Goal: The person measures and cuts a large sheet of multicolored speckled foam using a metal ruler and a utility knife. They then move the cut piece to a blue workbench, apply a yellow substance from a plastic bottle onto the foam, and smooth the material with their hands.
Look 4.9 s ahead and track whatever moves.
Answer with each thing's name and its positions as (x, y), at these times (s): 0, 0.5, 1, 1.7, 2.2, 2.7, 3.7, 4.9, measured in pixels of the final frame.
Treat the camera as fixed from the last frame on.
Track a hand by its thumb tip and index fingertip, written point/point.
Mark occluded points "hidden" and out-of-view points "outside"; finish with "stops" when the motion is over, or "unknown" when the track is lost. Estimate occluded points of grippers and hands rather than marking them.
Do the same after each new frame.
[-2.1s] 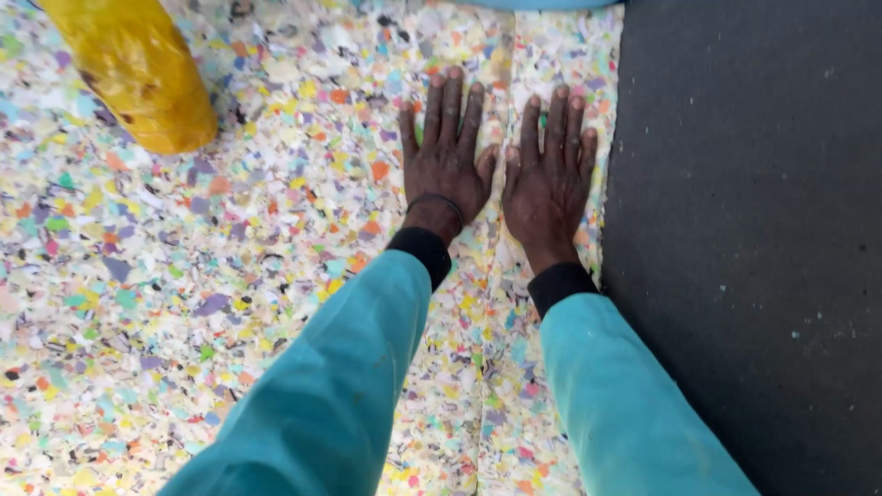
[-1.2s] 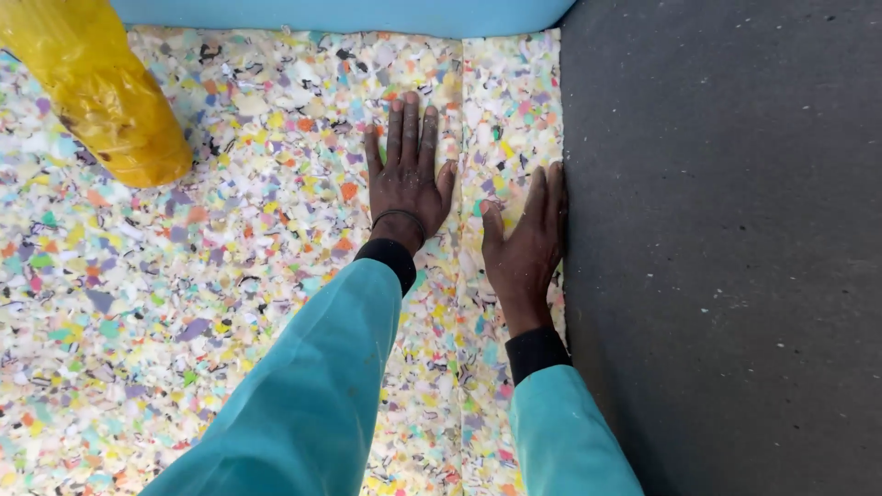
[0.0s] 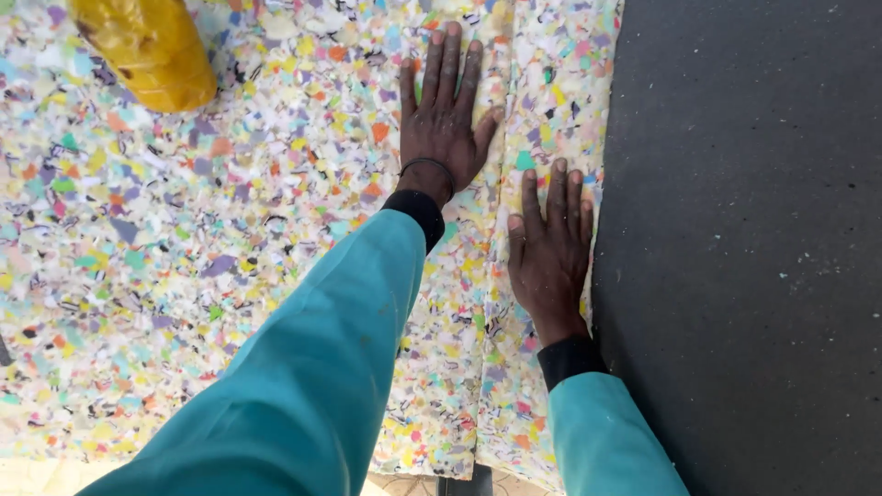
left hand: (500, 114)/(471, 51) (461, 225)/(446, 179) (482, 232)/(443, 177) (483, 229)/(446, 173) (483, 230)/(444, 174) (475, 247)/(434, 191) (479, 287)/(433, 236) (483, 333)/(454, 289)
right hand: (507, 221)/(525, 173) (504, 220)/(524, 180) (511, 281)/(554, 242) (516, 232)/(579, 197) (512, 303)/(570, 257) (499, 362)/(552, 316) (498, 340)/(540, 303) (487, 363)/(533, 333)

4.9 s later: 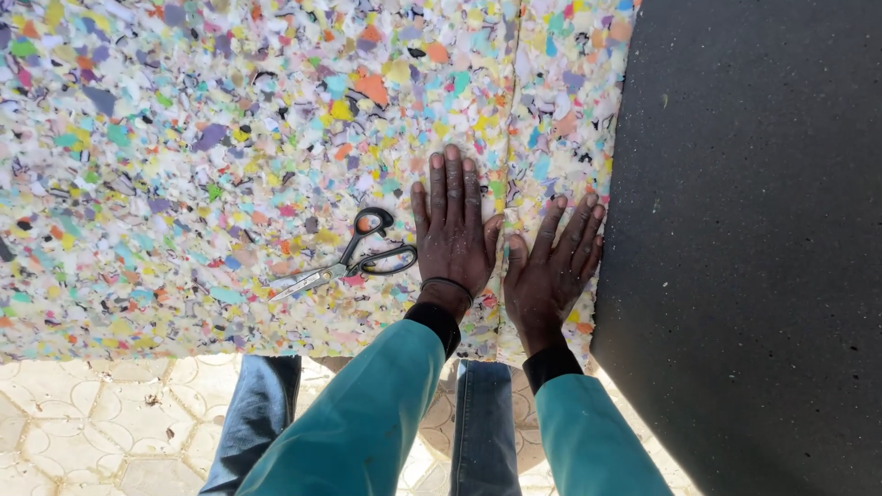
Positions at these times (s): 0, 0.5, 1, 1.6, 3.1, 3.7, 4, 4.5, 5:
thin metal hacksaw blade: (4, 249) (4, 249) (4, 249) (4, 249) (4, 249) outside outside (302, 464) (522, 389)
narrow speckled foam strip: (558, 172) (558, 172) (558, 172) (558, 172) (558, 172) (558, 172) (558, 172) (558, 172) (580, 167)
left hand: (506, 212)/(473, 163) (485, 282)/(486, 240) (479, 282)/(483, 242) (481, 162)/(478, 120) (435, 131)/(413, 61) (64, 192)/(55, 191) (187, 259)/(192, 265) (435, 373)/(449, 371) (528, 363)/(487, 339)
right hand: (513, 236)/(563, 198) (514, 298)/(550, 257) (529, 300)/(565, 256) (553, 122)/(579, 69) (524, 27)/outside (218, 236)/(235, 200) (166, 319)/(190, 274) (483, 417)/(468, 372) (642, 385)/(635, 347)

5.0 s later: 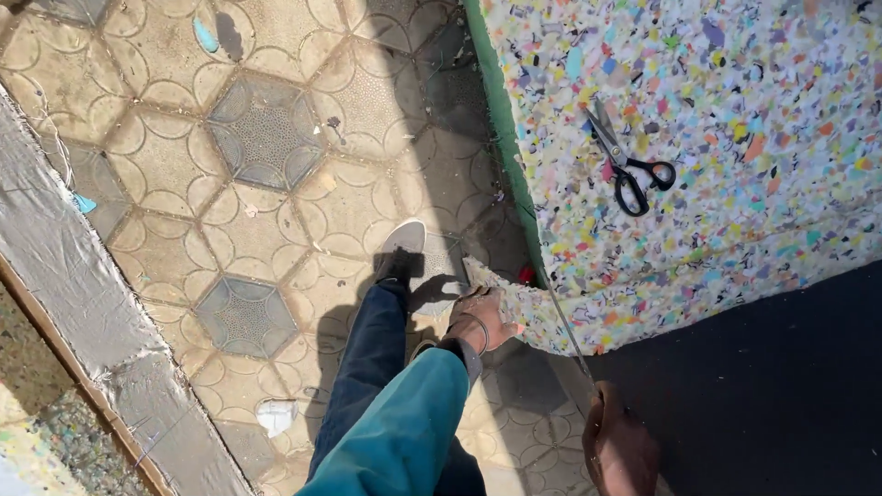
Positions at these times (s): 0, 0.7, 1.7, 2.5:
thin metal hacksaw blade: (569, 332) (558, 319) (563, 316) (568, 356)
narrow speckled foam strip: (668, 296) (628, 301) (650, 304) (670, 290)
left hand: (521, 326)/(501, 286) (547, 308)/(544, 287) (532, 316)/(545, 287) (529, 318)/(525, 291)
right hand: (593, 404)/(596, 387) (582, 348)/(574, 320) (571, 355)/(566, 324) (577, 388)/(575, 353)

